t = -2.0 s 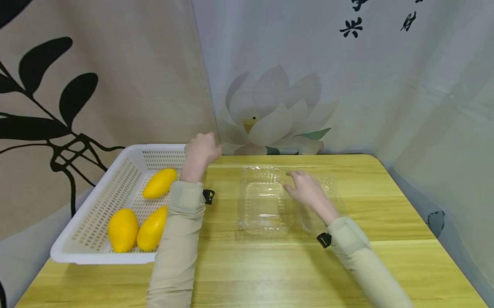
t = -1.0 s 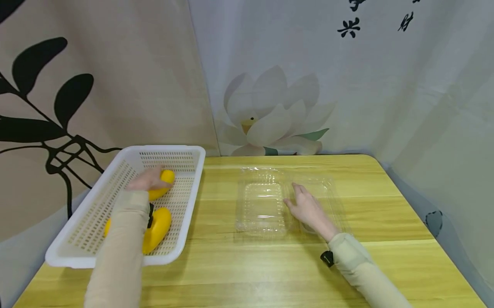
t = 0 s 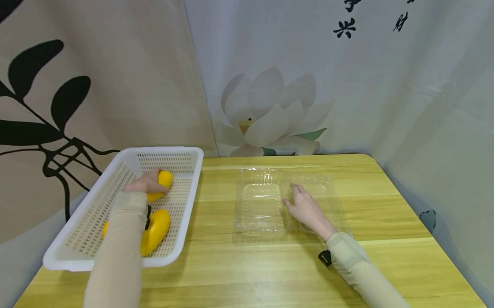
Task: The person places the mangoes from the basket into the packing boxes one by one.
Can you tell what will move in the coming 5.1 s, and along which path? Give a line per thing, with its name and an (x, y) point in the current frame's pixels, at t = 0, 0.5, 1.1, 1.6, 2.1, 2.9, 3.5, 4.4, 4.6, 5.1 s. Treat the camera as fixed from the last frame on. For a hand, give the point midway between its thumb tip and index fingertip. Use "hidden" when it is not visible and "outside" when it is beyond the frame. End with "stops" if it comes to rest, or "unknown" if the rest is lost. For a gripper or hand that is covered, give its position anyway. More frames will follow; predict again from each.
yellow mango: (157, 186) (158, 177) (180, 158) (223, 157) (256, 172) (270, 187) (270, 192) stops
left hand: (161, 180) (160, 168) (182, 150) (224, 151) (256, 166) (271, 181) (271, 183) (259, 166) (247, 163) (202, 164)

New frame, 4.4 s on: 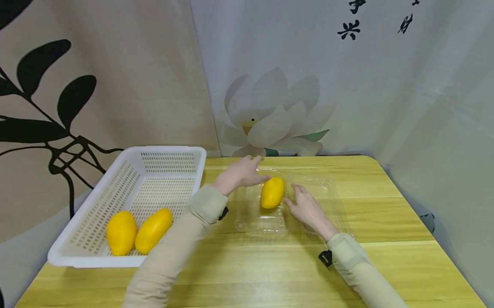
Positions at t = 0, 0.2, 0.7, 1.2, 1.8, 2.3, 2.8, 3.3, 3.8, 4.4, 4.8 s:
yellow mango: (154, 231) (154, 231) (154, 231) (154, 231) (154, 231) (154, 232) (158, 227) (158, 214) (165, 199) (194, 182) (226, 180)
left hand: (262, 167) (250, 163) (205, 164) (185, 184) (168, 214) (165, 222) (167, 217) (167, 204) (176, 192) (202, 177) (232, 172)

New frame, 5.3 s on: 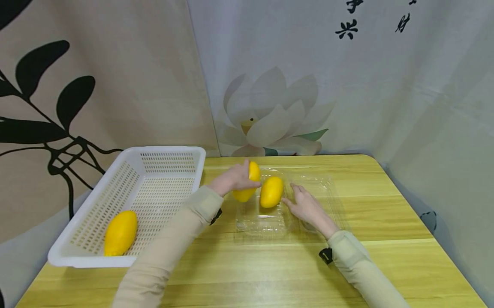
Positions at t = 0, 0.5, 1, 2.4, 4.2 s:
yellow mango: (247, 181) (253, 186) (253, 190) stops
left hand: (250, 172) (256, 176) (257, 176) (171, 182) (136, 217)

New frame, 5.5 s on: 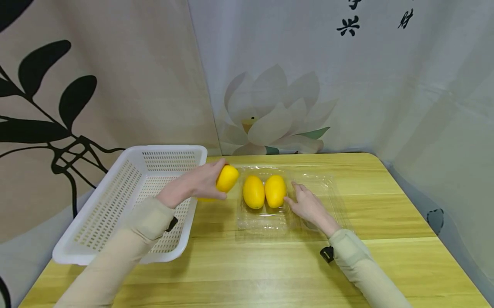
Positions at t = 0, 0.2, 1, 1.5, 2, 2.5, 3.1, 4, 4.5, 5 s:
yellow mango: (221, 181) (240, 187) (267, 209) (267, 215) stops
clear plastic clamshell box: (288, 201) (288, 201) (288, 201) (288, 201) (288, 201) (288, 201) (289, 201) (294, 199) (293, 194) (279, 191)
left hand: (223, 182) (241, 188) (268, 209) (270, 215) (270, 215) (254, 180) (237, 182) (236, 185) (237, 194) (236, 197)

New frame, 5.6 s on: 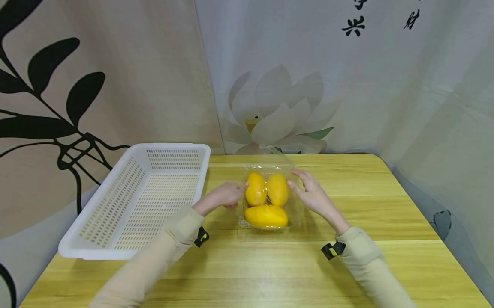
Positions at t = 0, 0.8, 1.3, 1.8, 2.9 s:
left hand: (240, 194) (235, 222) (241, 225) (240, 227) unknown

